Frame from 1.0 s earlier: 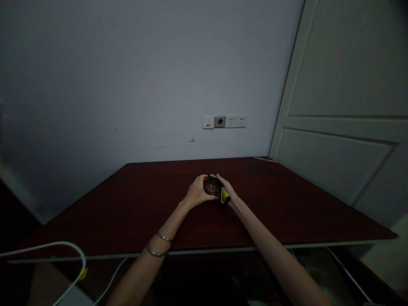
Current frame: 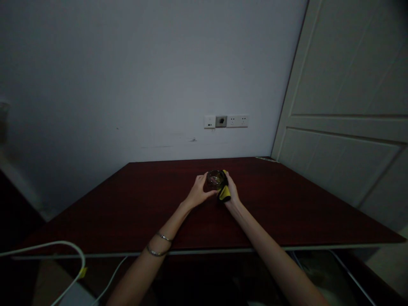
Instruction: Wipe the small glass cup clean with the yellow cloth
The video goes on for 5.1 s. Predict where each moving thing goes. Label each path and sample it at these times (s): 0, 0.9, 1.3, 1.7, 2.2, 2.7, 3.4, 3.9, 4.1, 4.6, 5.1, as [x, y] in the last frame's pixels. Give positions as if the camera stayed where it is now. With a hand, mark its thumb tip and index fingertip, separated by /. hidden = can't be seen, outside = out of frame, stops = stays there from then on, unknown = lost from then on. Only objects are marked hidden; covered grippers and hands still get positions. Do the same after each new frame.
small glass cup: [215, 180] [216, 189] [215, 182] [206, 177] [206, 182] [210, 180] [209, 179] [213, 183] [213, 184] [209, 178] [205, 178]
yellow and black cloth: [227, 192] [229, 194] [225, 191] [214, 188] [217, 191] [222, 190] [216, 190] [224, 188] [225, 189] [218, 189] [213, 190]
left hand: [216, 191]/[210, 173] [213, 199]/[215, 179] [210, 190]/[208, 176] [208, 186]/[204, 173] [210, 193]/[207, 177] [209, 194]/[203, 175] [210, 188]/[205, 174] [210, 192]/[208, 175] [209, 192]/[208, 175] [210, 188]/[207, 173] [209, 186]/[204, 175]

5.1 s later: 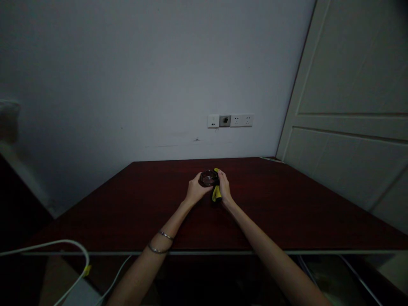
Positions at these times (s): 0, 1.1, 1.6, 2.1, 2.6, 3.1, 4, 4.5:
small glass cup: [208, 178] [216, 184] [214, 182] [210, 177] [199, 171] [202, 175] [224, 177] [254, 178]
yellow and black cloth: [217, 190] [228, 189] [224, 189] [221, 188] [210, 184] [210, 188] [212, 197] [212, 197]
left hand: [213, 186]/[208, 174] [218, 195]/[212, 172] [217, 193]/[210, 172] [214, 186]/[206, 168] [202, 175]/[198, 168] [206, 181]/[202, 169] [224, 187]/[224, 175] [255, 188]/[252, 178]

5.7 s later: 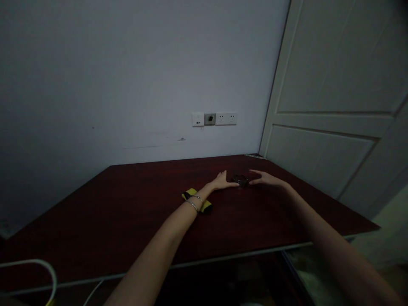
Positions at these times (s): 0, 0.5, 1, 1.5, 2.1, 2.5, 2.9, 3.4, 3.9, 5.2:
small glass cup: [241, 180] [241, 180] [241, 180] [241, 180] [241, 180] [241, 180] [241, 180] [242, 180] [240, 180] [149, 194]
right hand: [250, 182]/[248, 170] [214, 171]/[213, 165] [203, 182]/[203, 178] [204, 184]/[204, 180] [206, 183]/[203, 178] [228, 172]/[226, 161] [243, 186]/[246, 168] [242, 188]/[244, 170] [240, 186]/[243, 168] [151, 203]/[158, 179]

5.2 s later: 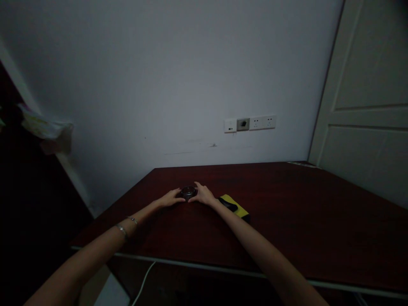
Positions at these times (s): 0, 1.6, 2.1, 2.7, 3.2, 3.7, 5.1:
yellow and black cloth: [234, 207] [236, 210] [234, 209] [196, 200] [188, 200] stops
right hand: [189, 203]/[194, 181] [240, 213]/[242, 207] [239, 211]/[238, 203] [218, 196]/[213, 190] [209, 194]/[204, 193] [206, 190]/[203, 189] [195, 182]/[193, 182]

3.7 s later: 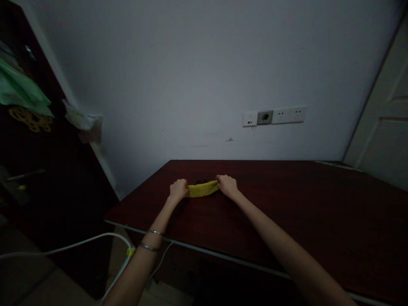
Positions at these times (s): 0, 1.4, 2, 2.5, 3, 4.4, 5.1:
small glass cup: [202, 182] [202, 183] [211, 181] [252, 181] [254, 184] [250, 186] hidden
yellow and black cloth: [203, 190] [202, 190] [210, 188] [250, 191] [251, 194] [248, 196] [262, 198]
left hand: [185, 189]/[186, 187] [194, 179]/[197, 180] [200, 174]/[206, 177] [239, 171]/[245, 176] [242, 173]/[249, 178] unknown
right hand: [220, 183]/[217, 182] [210, 175]/[208, 175] [220, 172]/[216, 173] [264, 175]/[256, 175] [266, 178]/[259, 178] [260, 198]/[255, 193] [262, 191]/[261, 190]

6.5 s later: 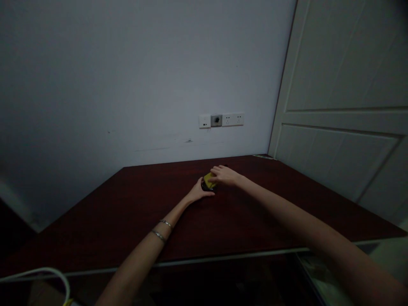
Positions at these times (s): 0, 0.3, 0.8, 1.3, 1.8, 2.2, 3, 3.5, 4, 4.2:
yellow and black cloth: [210, 179] [211, 180] [210, 180] [211, 181] [211, 184] [216, 180] [209, 169] [199, 167] [211, 182] [211, 182]
left hand: [214, 194]/[207, 177] [213, 194]/[209, 182] [213, 194]/[209, 182] [213, 194]/[207, 181] [213, 194]/[207, 182] [213, 194]/[206, 181] [203, 168]/[205, 168] [202, 163]/[204, 159] [208, 180]/[215, 180] [209, 180]/[213, 180]
right hand: [215, 182]/[209, 182] [218, 183]/[209, 185] [215, 184]/[208, 185] [215, 190]/[211, 186] [212, 191]/[211, 186] [220, 183]/[208, 182] [208, 168]/[207, 167] [211, 188]/[213, 170] [207, 195]/[214, 172] [207, 195]/[214, 172]

